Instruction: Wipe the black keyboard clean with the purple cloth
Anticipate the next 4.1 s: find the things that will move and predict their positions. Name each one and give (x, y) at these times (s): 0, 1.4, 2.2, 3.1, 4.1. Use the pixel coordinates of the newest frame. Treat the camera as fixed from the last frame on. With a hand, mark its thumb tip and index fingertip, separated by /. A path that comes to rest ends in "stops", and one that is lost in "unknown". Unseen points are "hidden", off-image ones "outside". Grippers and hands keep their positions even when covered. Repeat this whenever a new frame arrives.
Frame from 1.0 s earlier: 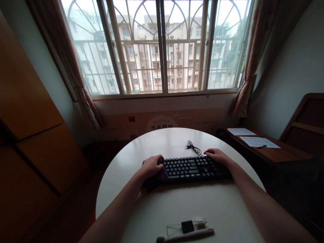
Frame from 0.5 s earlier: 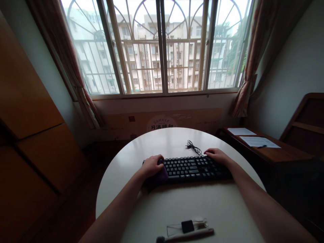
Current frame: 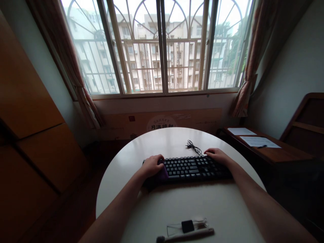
purple cloth: (161, 174) (162, 174) (161, 174) (170, 174) (179, 149)
left hand: (162, 165)/(164, 161) (162, 165)/(164, 161) (162, 166)/(163, 162) (175, 164)/(174, 163) (151, 148)/(152, 152)
right hand: (206, 154)/(204, 154) (206, 154)/(204, 155) (206, 154)/(204, 155) (187, 159)/(184, 155) (179, 156)/(179, 156)

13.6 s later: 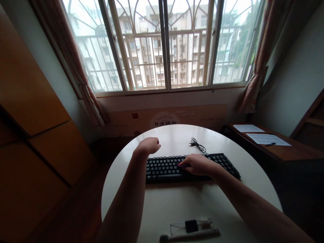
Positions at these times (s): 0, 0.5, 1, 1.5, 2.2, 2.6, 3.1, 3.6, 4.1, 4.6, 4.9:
left hand: (161, 146)/(159, 146) (168, 155)/(167, 156) (169, 155)/(167, 158) (169, 155)/(167, 158) (168, 155)/(167, 158) (169, 155)/(167, 158) (168, 155)/(167, 158) (168, 154)/(166, 158) stops

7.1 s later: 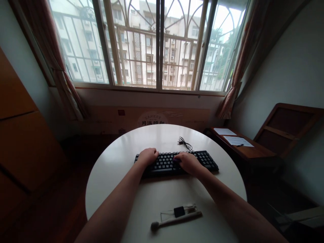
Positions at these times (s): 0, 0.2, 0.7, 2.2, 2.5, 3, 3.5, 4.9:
purple cloth: (177, 160) (177, 160) (176, 160) (177, 159) (186, 151) (180, 159) stops
right hand: (178, 161)/(173, 159) (177, 160)/(172, 159) (176, 160)/(173, 159) (177, 159)/(174, 159) (185, 152)/(183, 150) (181, 161)/(177, 159) stops

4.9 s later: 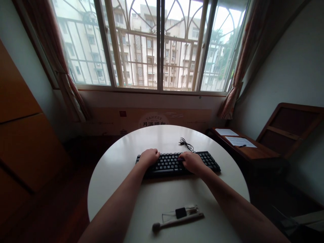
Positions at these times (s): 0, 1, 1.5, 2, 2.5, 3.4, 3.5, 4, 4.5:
purple cloth: (182, 159) (185, 159) (185, 159) (189, 153) (190, 157) (190, 158) (193, 157) stops
right hand: (182, 160)/(178, 160) (187, 161)/(181, 160) (186, 160)/(182, 159) (190, 155)/(186, 153) (188, 159)/(187, 159) (185, 160)/(186, 161) (187, 159)/(188, 161) (189, 153)/(190, 157) (188, 156)/(188, 160)

